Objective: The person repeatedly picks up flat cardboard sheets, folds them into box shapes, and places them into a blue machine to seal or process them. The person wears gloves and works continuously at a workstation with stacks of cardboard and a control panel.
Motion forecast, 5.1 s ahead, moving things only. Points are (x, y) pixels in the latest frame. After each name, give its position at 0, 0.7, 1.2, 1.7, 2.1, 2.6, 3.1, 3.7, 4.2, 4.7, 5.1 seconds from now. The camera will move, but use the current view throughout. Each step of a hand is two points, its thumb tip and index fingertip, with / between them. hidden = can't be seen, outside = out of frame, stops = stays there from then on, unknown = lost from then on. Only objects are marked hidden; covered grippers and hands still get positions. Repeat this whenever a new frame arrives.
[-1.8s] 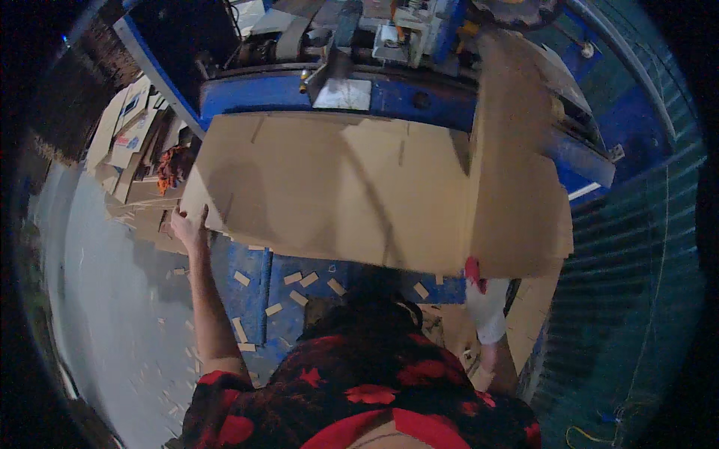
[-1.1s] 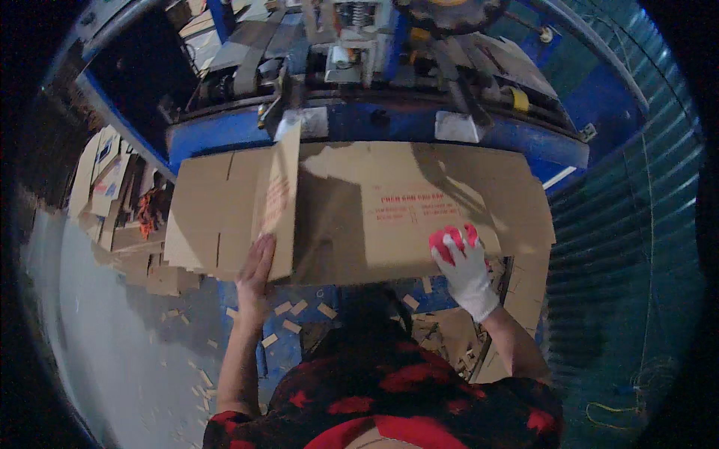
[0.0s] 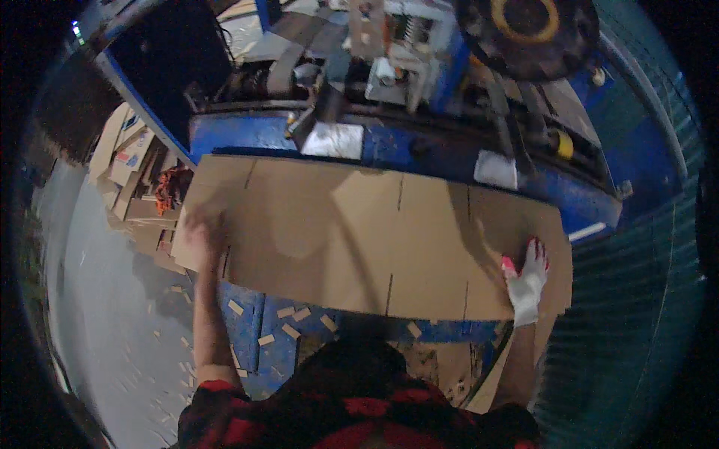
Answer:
cardboard box blank with red print: (376, 239) (406, 280) (387, 268) (420, 181) (430, 128) hidden hidden hidden hidden hidden hidden
left hand: (218, 214)/(204, 203) (200, 262)/(174, 253) (265, 285)/(271, 260) (316, 197)/(326, 168) (335, 137)/(345, 114) (320, 212)/(320, 187) (318, 215)/(311, 189) (317, 209)/(312, 184) (317, 204)/(309, 179) stops
right hand: (510, 261)/(533, 238) (541, 352)/(561, 341) (435, 337)/(424, 320) (473, 245)/(463, 228) (472, 177)/(457, 159) (556, 230)/(576, 220) (559, 272)/(563, 277) (549, 296)/(553, 289) (552, 303)/(556, 293) (551, 302)/(561, 289) (560, 286)/(555, 287)

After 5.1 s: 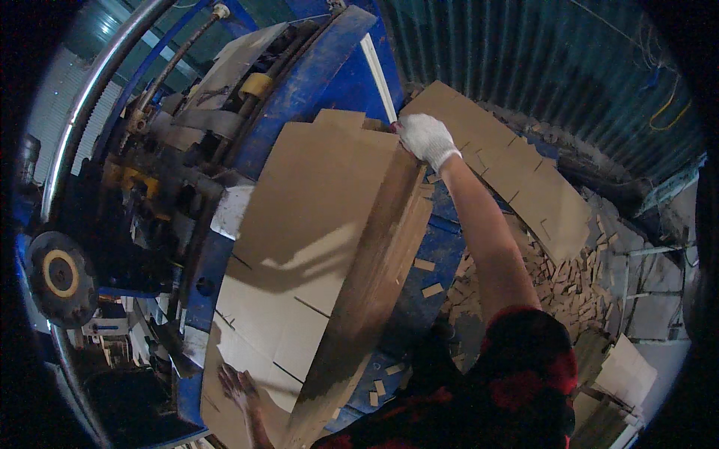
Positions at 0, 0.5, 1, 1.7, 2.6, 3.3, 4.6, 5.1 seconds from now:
cardboard box blank with red print: (281, 281) (281, 281) (281, 281) (281, 281) (260, 380) (254, 383) (174, 276) (136, 307)
left hand: (241, 372)/(225, 364) (242, 372)/(226, 363) (241, 370)/(226, 363) (250, 378)/(232, 375) outside (274, 431)/(245, 421) (188, 327)/(171, 313) (205, 338)/(200, 333)
right hand: (401, 128)/(405, 131) (414, 156)/(403, 140) (410, 130)/(403, 132) (472, 149)/(477, 143) (415, 169)/(418, 132) (353, 342)/(321, 351) (231, 210)/(213, 199) (245, 216)/(229, 190)

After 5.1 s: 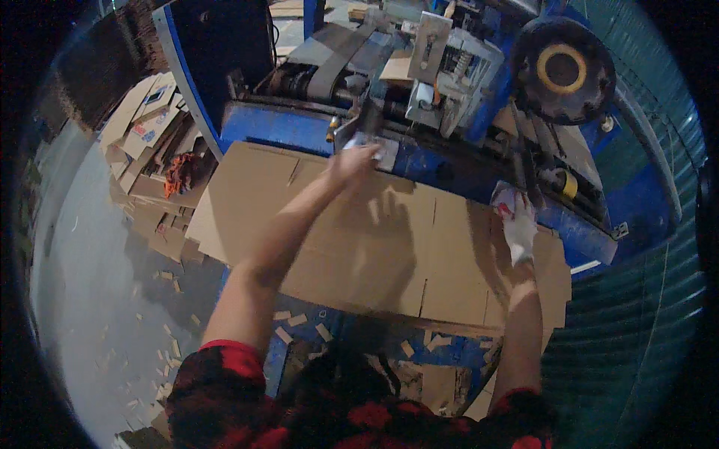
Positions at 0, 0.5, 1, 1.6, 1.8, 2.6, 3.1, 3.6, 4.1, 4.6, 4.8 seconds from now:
cardboard box blank with red print: (388, 247) (390, 309) (386, 269) (429, 212) (431, 192) hidden hidden hidden hidden hidden hidden
small cardboard scrap: hidden hidden hidden hidden hidden hidden (581, 269) (558, 300) hidden hidden hidden
left hand: (373, 160)/(372, 151) (218, 258)/(189, 233) (227, 300)/(230, 252) (331, 221)/(346, 193) (340, 198)/(359, 170) (379, 249)/(390, 224) (384, 244)/(387, 219) (384, 245)/(389, 219) (398, 246)/(403, 221) (373, 295)/(396, 268) (372, 285)/(397, 262)
right hand: (502, 210)/(519, 192) (515, 357)/(549, 362) (477, 353)/(500, 332) (482, 284)/(475, 263) (482, 258)/(475, 236) (557, 239)/(578, 239) (578, 277)/(579, 277) (551, 318)/(560, 312) (509, 380)/(515, 376) (516, 302)/(538, 319) (506, 338)/(524, 350)

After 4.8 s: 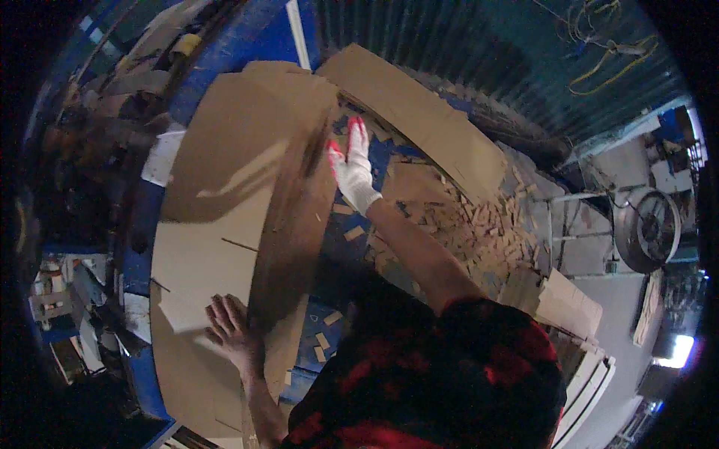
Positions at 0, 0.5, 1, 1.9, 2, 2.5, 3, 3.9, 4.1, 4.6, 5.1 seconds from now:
bundle of flat cardboard sheets: (421, 118) (421, 118) (417, 118) (424, 133) (430, 131) (458, 92) outside (200, 279) (195, 281) (217, 270) (221, 275)
left hand: (250, 317)/(223, 296) (246, 318)/(213, 300) (391, 181)/(385, 178) (410, 149)/(411, 155) (406, 148)/(412, 154) (433, 120)/(435, 117) (462, 34)/(467, 29) (317, 334)/(280, 297) (241, 305)/(242, 282) (260, 388)/(258, 368) (253, 378)/(260, 359)
right hand: (331, 150)/(355, 123) (427, 229)/(436, 220) (476, 135)/(484, 123) (487, 149)/(482, 151) (495, 145)/(490, 148) (527, 144)/(521, 134) (520, 116)/(511, 102) (280, 17)/(223, 19) (224, 133)/(190, 136) (270, 188)/(234, 166) (297, 153)/(276, 129)

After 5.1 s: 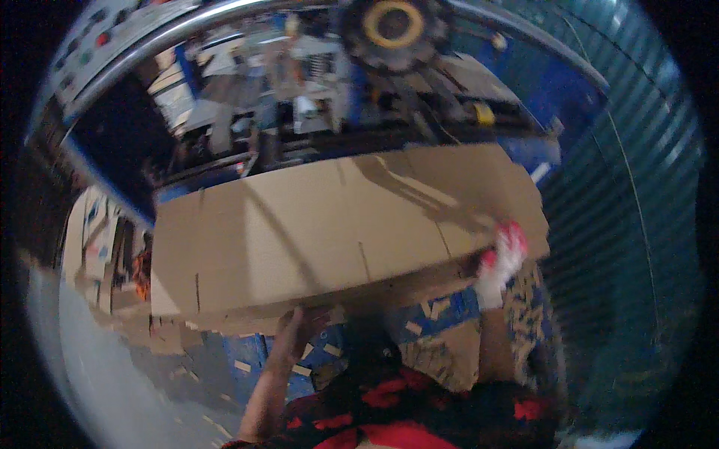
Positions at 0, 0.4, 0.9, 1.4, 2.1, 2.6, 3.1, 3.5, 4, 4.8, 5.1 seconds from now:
bundle of flat cardboard sheets: (354, 241) (331, 237) (331, 237) (331, 237) (331, 237) (331, 237) (331, 237) hidden hidden hidden hidden
cardboard box blank with red print: hidden (309, 217) (309, 217) (309, 217) (309, 217) (309, 217) (351, 236) (361, 259) (332, 256) (360, 238) (361, 194)
left hand: (296, 307)/(311, 306) (126, 201)/(127, 203) (138, 50)/(122, 27) (125, 74)/(112, 56) (142, 129)/(130, 112) (149, 51)/(130, 42) (169, 229)/(147, 207) (187, 314)/(163, 312) (252, 315)/(226, 293) (287, 288)/(293, 257) (288, 243)/(286, 213)
right hand: (489, 253)/(499, 231) (508, 222)/(526, 218) (510, 239)/(523, 231) (512, 246)/(523, 244) (498, 225)/(501, 223) (498, 231)/(509, 226) (497, 249)/(515, 250) (505, 264)/(519, 255) (457, 302)/(453, 278) (444, 273)/(431, 262) (430, 226)/(415, 213)

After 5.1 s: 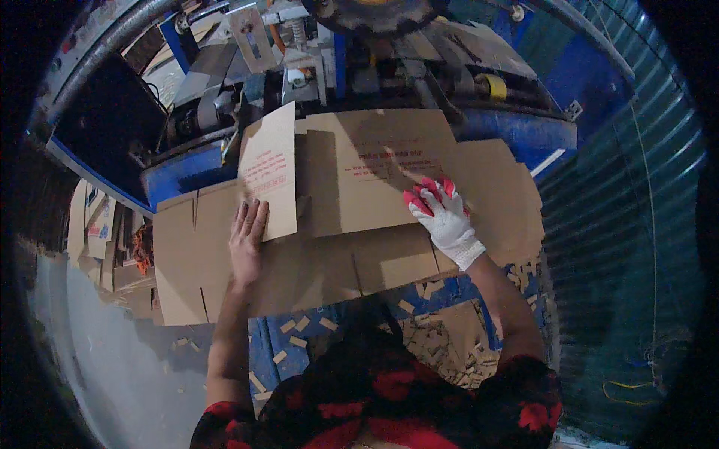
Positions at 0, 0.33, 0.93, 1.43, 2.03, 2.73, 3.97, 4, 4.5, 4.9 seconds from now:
cardboard box blank with red print: (354, 174) (345, 136) hidden hidden hidden hidden hidden hidden hidden hidden
cardboard box blank with red print: (343, 264) (343, 264) (363, 220) (353, 254) (279, 293) (350, 159) hidden hidden hidden hidden
cardboard box blank with red print: hidden hidden hidden hidden hidden (348, 250) (341, 251) (340, 252) (319, 250) (347, 196)
left hand: (269, 233)/(264, 201) (267, 180)/(269, 153) (195, 246)/(177, 236) (179, 294)/(157, 290) (195, 347)/(171, 289) (271, 222)/(265, 188) (192, 304)/(160, 303) (189, 305)/(158, 305) (220, 316)/(199, 299) (254, 254)/(253, 222)
right hand: (427, 218)/(410, 203) (416, 167)/(399, 154) (460, 209)/(489, 182) (492, 266)/(498, 265) (460, 293)/(455, 274) (422, 200)/(407, 187) (513, 283)/(530, 277) (510, 284)/(523, 275) (431, 319)/(424, 300) (433, 249)/(417, 230)

